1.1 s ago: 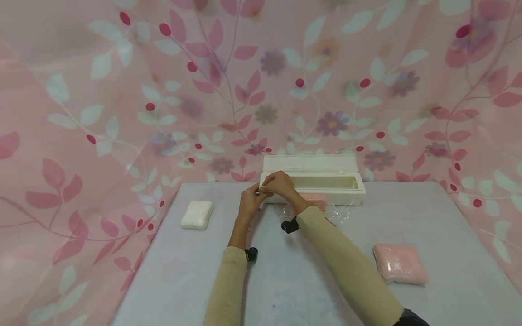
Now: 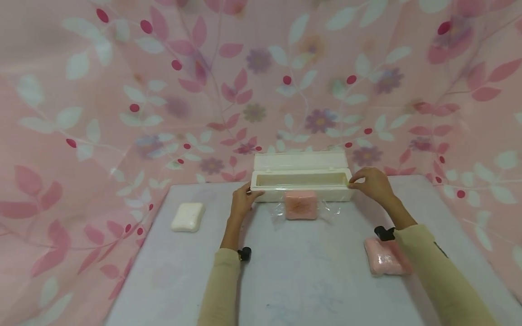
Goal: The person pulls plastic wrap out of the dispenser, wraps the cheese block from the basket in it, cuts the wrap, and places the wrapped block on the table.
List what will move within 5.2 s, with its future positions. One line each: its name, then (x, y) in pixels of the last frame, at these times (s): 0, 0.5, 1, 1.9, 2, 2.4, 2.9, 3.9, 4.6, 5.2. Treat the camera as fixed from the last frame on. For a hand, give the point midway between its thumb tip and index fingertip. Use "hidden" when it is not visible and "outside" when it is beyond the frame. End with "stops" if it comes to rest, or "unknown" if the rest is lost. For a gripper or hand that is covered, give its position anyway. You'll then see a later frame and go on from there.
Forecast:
left hand: (259, 187) (260, 189) (261, 192) (264, 198) (264, 197) (264, 198) (267, 197) (268, 199) (284, 215) (281, 210)
right hand: (350, 185) (349, 198) (341, 197) (343, 204) (342, 206) (344, 210) (344, 200) (342, 199) (329, 214) (328, 209)

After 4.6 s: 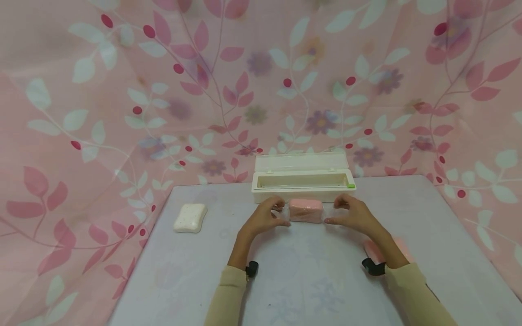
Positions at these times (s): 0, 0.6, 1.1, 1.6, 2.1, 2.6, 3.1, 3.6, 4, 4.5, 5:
pink block: (306, 210) (306, 210) (306, 210) (306, 212) (306, 213) (307, 225) (302, 255) stops
clear plastic wrap sheet: (306, 210) (306, 210) (306, 211) (306, 212) (306, 213) (307, 225) (302, 257) (303, 259) (304, 262) (302, 258) (303, 257)
left hand: (286, 215) (282, 210) (281, 210) (283, 211) (287, 213) (292, 212) (298, 236) (304, 235) (298, 247) (301, 288) (300, 288)
right hand: (330, 215) (329, 210) (330, 211) (325, 214) (324, 218) (322, 238) (309, 280) (309, 289) (321, 290) (312, 302) (309, 292)

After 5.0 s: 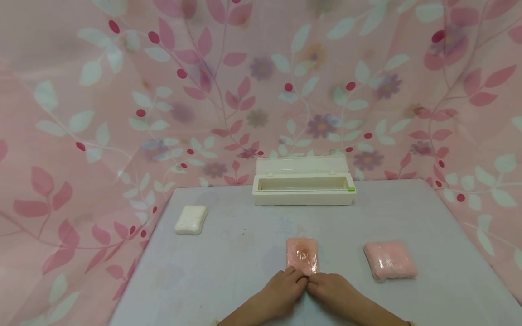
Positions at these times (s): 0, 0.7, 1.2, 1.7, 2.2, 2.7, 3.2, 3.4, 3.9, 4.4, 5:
left hand: (300, 290) (299, 276) (301, 275) (301, 266) (300, 271) (297, 276) (297, 276) (297, 277) (307, 269) (317, 278) (293, 261)
right hand: (309, 294) (302, 282) (307, 277) (306, 268) (300, 268) (302, 272) (303, 274) (305, 271) (323, 254) (329, 250) (330, 251)

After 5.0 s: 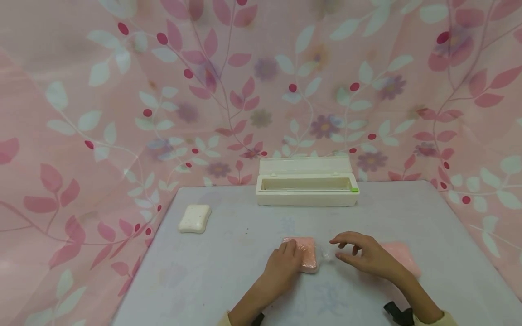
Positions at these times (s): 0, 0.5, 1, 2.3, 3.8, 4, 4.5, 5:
left hand: (296, 261) (300, 261) (302, 256) (305, 270) (302, 256) (303, 260) (299, 276) (300, 264)
right hand: (333, 251) (333, 253) (327, 260) (310, 278) (305, 252) (304, 256) (308, 269) (310, 261)

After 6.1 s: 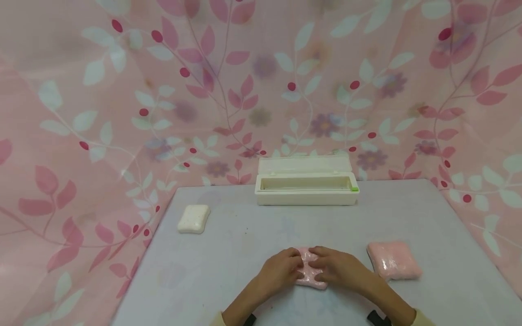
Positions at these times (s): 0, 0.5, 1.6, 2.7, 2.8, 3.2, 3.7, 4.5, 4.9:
pink block: (309, 267) (310, 266) (376, 225) stops
clear plastic wrap sheet: (309, 267) (310, 266) (376, 225) stops
left hand: (302, 274) (303, 273) (293, 265) (276, 225) (272, 212) (267, 185) stops
right hand: (311, 273) (310, 277) (384, 226) (357, 205) (352, 201) (336, 189) (331, 185) (328, 188) (331, 184)

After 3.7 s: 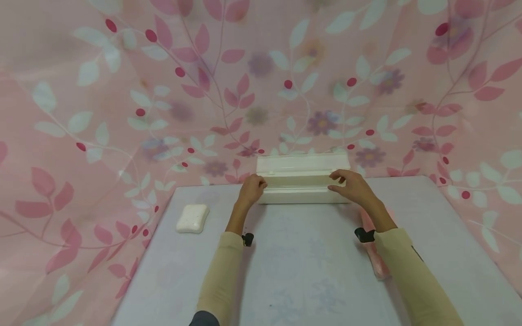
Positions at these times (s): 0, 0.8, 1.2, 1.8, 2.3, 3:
clear plastic wrap sheet: (300, 187) (298, 185) (297, 184) (297, 178) (298, 170) hidden
left hand: (264, 186) (263, 185) (263, 183) (260, 173) (257, 162) unknown
right hand: (328, 184) (326, 186) (329, 182) (328, 169) (333, 158) unknown

